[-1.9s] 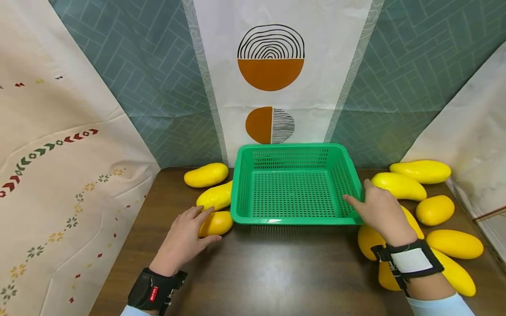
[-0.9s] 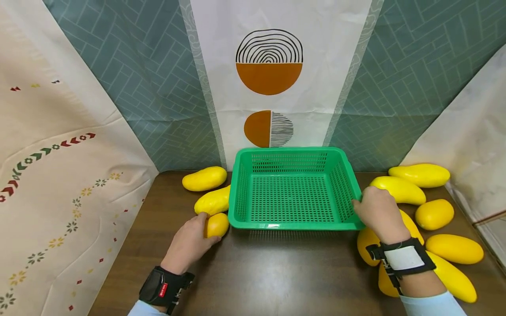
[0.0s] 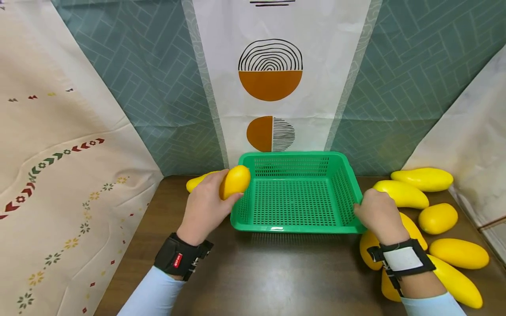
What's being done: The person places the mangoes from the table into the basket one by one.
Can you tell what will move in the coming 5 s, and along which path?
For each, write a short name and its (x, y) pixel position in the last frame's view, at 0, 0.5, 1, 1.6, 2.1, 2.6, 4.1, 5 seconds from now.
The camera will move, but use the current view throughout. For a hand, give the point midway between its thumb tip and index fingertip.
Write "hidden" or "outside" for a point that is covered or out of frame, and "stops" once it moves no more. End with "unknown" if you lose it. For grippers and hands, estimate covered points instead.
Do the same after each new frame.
small orange-yellow mango: (233, 184) (268, 193) (270, 203) (269, 211) (269, 215) (268, 216) stops
left hand: (233, 185) (267, 194) (270, 203) (270, 212) (270, 214) (270, 209) (223, 198) (220, 206)

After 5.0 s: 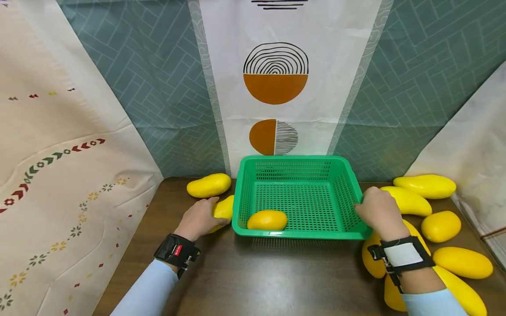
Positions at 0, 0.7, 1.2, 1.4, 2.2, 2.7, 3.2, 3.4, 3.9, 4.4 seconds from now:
long yellow mango: (221, 212) (213, 214) (216, 181) (232, 169) (285, 172) (282, 186) (277, 195) (277, 197) (277, 199) (273, 199)
left hand: (221, 209) (213, 213) (215, 181) (230, 169) (284, 172) (281, 187) (277, 198) (277, 201) (278, 203) (276, 181)

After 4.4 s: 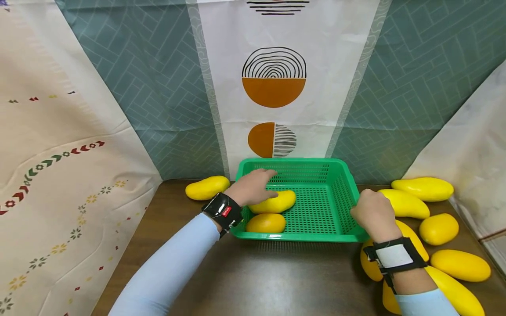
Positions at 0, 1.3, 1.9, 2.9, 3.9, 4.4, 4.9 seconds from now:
tapered yellow mango: (208, 188) (208, 188) (210, 186) (206, 190) (223, 162) (255, 155) (282, 155)
left hand: (275, 183) (213, 178) (212, 185) (206, 191) (223, 162) (253, 155) (279, 155)

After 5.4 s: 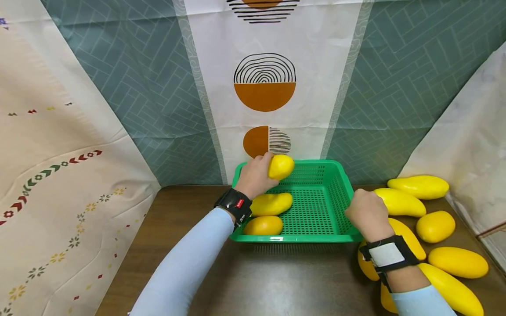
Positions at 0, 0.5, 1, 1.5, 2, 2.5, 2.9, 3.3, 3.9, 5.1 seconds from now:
tapered yellow mango: (276, 168) (274, 176) (274, 180) (273, 183) (271, 183) stops
left hand: (274, 168) (273, 176) (274, 180) (274, 180) (271, 177) (235, 162) (227, 183) (236, 201) stops
right hand: (353, 212) (352, 211) (352, 210) (352, 211) (352, 211) (351, 212) (351, 212) (352, 211) (349, 212) (396, 200)

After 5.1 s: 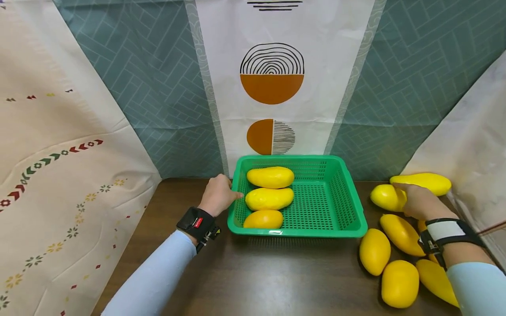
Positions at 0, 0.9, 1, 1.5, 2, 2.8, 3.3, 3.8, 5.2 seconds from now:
large curved yellow mango: (396, 199) (390, 198) (391, 198) (391, 195) (378, 173) (322, 173) (318, 179) (314, 185) (315, 191)
right hand: (399, 198) (389, 199) (390, 199) (389, 197) (374, 172) (320, 173) (315, 181) (310, 187) (349, 162)

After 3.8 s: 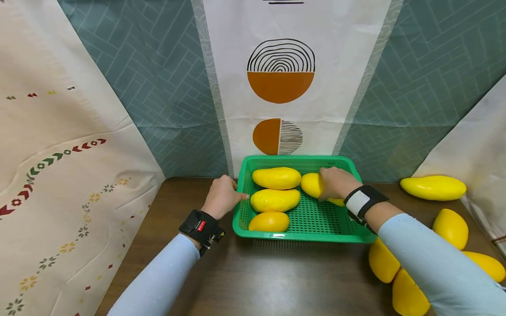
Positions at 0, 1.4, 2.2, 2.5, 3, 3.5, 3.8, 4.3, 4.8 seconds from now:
slender yellow mango: (435, 187) (435, 187) (435, 187) (435, 185) (432, 185) (427, 190) (422, 193) (415, 186) (401, 175)
right hand: (318, 189) (360, 163) (422, 185) (429, 189) (431, 188) (429, 191) (424, 193) (412, 187) (398, 174)

